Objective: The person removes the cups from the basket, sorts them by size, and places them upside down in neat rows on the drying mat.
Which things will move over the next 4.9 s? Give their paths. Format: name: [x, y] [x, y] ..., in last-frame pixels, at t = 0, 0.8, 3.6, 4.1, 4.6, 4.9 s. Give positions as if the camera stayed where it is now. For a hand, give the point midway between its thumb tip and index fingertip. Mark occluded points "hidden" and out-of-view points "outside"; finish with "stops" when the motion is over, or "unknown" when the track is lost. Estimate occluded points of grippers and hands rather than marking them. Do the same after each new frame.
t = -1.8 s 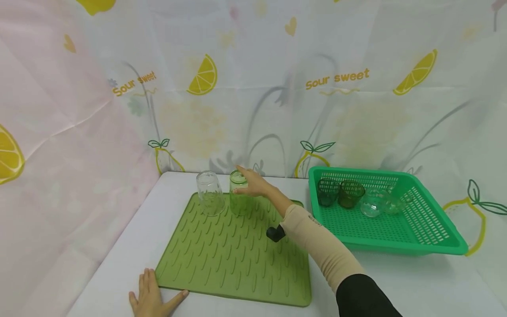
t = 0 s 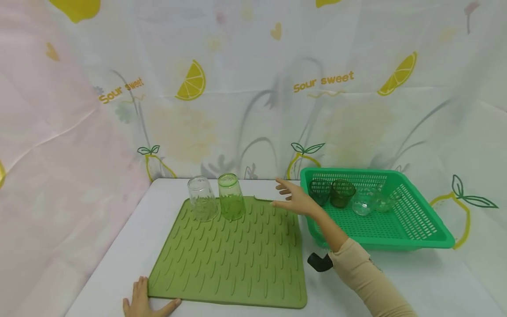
short pale green glass: [386, 199] [386, 199] hidden [387, 194] [386, 181] [386, 177]
right hand: [270, 191] [333, 204] unknown

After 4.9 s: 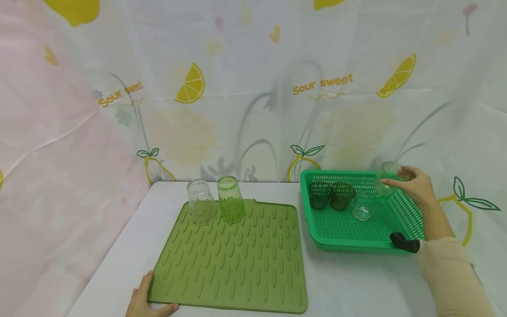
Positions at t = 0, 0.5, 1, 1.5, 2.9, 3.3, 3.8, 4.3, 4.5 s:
short pale green glass: [387, 179] [376, 177] [363, 184] [351, 189] [308, 216] [299, 221] [288, 224] [284, 224] [283, 224]
left hand: [158, 291] [158, 290] [159, 290] [158, 291] [220, 240] [243, 229] [264, 222] [273, 221] [275, 221]
right hand: [391, 172] [378, 169] [364, 177] [352, 182] [304, 212] [293, 217] [284, 219] [280, 219] [278, 220]

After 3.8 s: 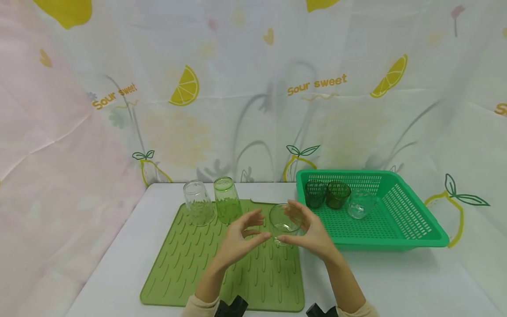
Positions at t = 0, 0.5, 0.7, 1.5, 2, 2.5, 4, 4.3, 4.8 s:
short pale green glass: [284, 224] [280, 224] [279, 223] [274, 225] [279, 222] [281, 222] [276, 216] [267, 214] [238, 216]
left hand: [261, 222] [269, 221] [271, 220] [275, 222] [267, 218] [265, 217] [234, 250] [193, 268] [152, 300]
right hand: [280, 219] [276, 219] [274, 220] [267, 226] [282, 226] [295, 224] [282, 211] [271, 208] [237, 212]

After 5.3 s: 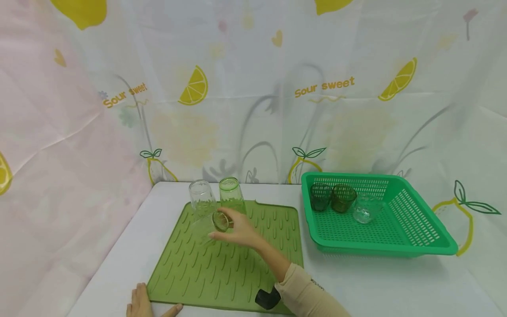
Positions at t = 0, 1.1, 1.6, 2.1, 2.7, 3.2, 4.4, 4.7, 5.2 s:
short pale green glass: [212, 225] [187, 238] stops
right hand: [209, 222] [176, 233] [181, 231] [198, 227] [239, 206] [290, 197] [348, 174] [352, 186] [359, 199]

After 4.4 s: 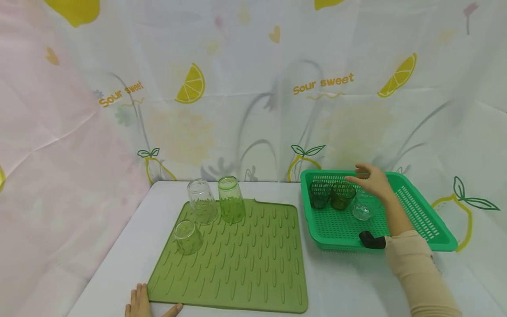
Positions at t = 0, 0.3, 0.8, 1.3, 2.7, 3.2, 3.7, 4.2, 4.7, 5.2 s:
short clear glass: [364, 206] [364, 206] [364, 206] [364, 206] [362, 191] [348, 196] [330, 206] [313, 219] [300, 228] [293, 228]
right hand: [347, 172] [351, 184] [359, 197] [361, 202] [361, 185] [348, 190] [329, 200] [311, 214] [297, 222] [288, 223]

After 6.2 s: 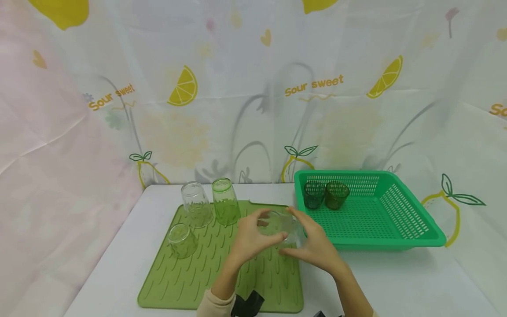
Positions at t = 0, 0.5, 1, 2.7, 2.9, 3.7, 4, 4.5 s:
short clear glass: [285, 230] [283, 225] [284, 226] [276, 227] [272, 227] [248, 227] [239, 226] [226, 235]
right hand: [279, 230] [291, 223] [287, 225] [278, 226] [273, 226] [250, 224] [240, 222] [221, 233]

